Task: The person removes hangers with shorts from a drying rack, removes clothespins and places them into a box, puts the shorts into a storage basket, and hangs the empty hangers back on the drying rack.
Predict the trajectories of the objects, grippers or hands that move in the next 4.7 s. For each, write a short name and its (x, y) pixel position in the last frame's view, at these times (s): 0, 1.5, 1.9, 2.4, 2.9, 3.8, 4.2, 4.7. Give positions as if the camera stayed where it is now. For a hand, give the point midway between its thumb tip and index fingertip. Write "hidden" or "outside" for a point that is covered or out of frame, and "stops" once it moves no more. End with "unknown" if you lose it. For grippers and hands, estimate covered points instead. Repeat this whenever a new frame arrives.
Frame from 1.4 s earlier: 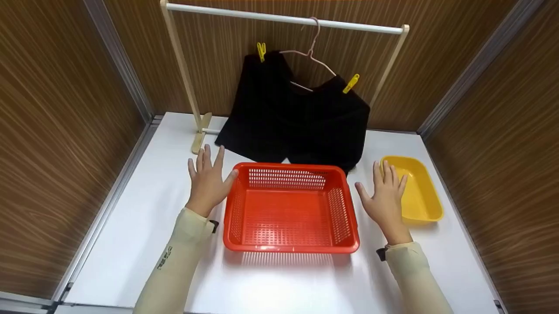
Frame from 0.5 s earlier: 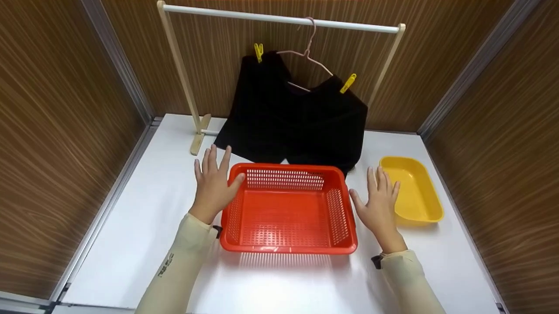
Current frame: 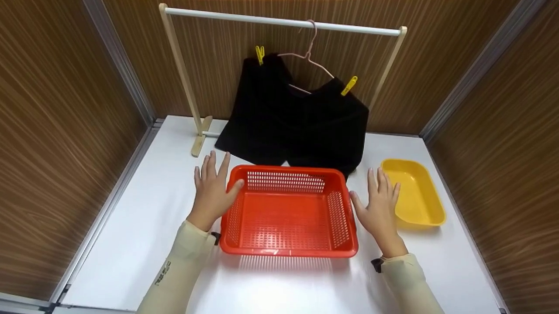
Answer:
pink wire hanger: (307, 64) (307, 64) (306, 62) (306, 61) (306, 63) (303, 64) (306, 57) (317, 50)
yellow clothespin: (349, 85) (349, 85) (349, 85) (348, 87) (348, 89) (345, 89) (350, 85) (363, 80)
yellow clothespin: (260, 55) (260, 55) (260, 55) (260, 53) (263, 53) (257, 55) (256, 47) (265, 39)
left hand: (240, 165) (235, 190) (235, 189) (234, 181) stops
right hand: (365, 180) (379, 122) (368, 103) (358, 100) (355, 103) (355, 106) (359, 103) (371, 98)

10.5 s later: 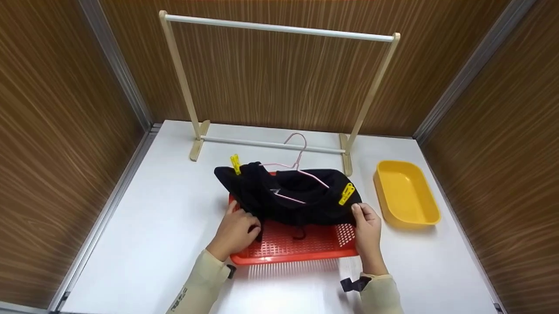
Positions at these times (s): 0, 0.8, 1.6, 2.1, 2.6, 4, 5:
black shorts: (285, 201) (285, 203) (291, 207) (294, 206) (297, 208) (300, 208) (298, 214)
pink wire hanger: (294, 172) (293, 176) (287, 184) (290, 187) (293, 188) (295, 183) (279, 171)
yellow clothespin: (347, 194) (346, 195) (341, 196) (345, 200) (349, 202) (348, 197) (342, 175)
yellow clothespin: (236, 165) (232, 169) (228, 190) (231, 190) (235, 191) (234, 190) (222, 190)
left hand: (264, 225) (226, 180) (243, 197) (249, 195) (248, 199) (247, 196) (239, 193)
right hand: (357, 204) (356, 206) (353, 203) (357, 204) (369, 203) (372, 193) (356, 211)

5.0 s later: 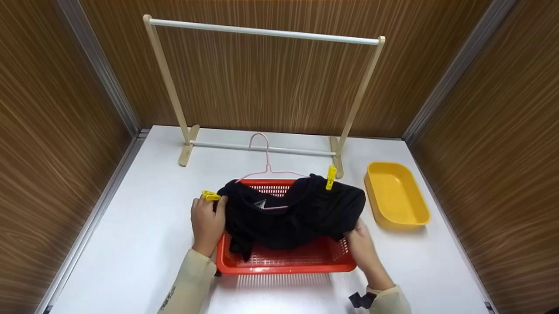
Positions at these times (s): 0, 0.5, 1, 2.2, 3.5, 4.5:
black shorts: (288, 218) (287, 228) (288, 227) (281, 222) (285, 233) (284, 231)
pink wire hanger: (268, 175) (277, 186) (270, 184) (266, 180) (283, 193) (284, 192)
yellow clothespin: (331, 178) (330, 197) (327, 188) (325, 182) (337, 203) (337, 203)
yellow clothespin: (211, 196) (214, 199) (209, 202) (205, 200) (221, 205) (222, 203)
left hand: (228, 199) (229, 202) (227, 203) (224, 200) (236, 210) (236, 208)
right hand: (346, 214) (325, 246) (355, 210) (325, 241) (342, 210) (341, 197)

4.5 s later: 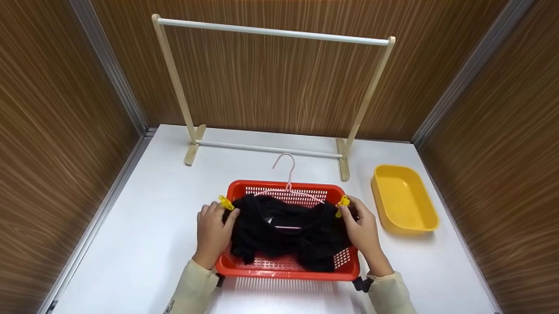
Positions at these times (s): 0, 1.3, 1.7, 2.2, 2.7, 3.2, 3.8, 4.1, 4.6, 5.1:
yellow clothespin: (342, 206) (339, 208) (339, 207) (339, 209) (339, 209) (343, 212) (346, 213) (349, 211) (350, 206) (386, 197)
right hand: (346, 199) (344, 207) (343, 207) (343, 208) (345, 209) (354, 210) (356, 206) (358, 205) (359, 203) (391, 197)

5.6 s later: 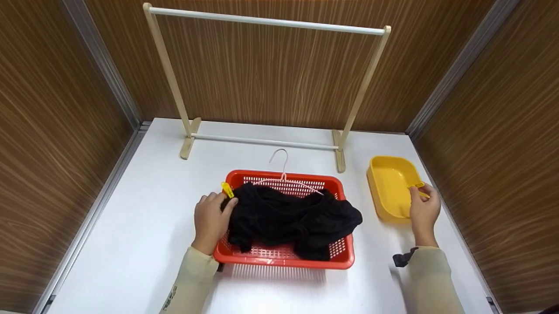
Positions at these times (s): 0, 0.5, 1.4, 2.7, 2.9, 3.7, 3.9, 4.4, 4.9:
yellow clothespin: (418, 188) (413, 190) (385, 200) stops
right hand: (421, 183) (420, 184) (401, 178) (333, 198) stops

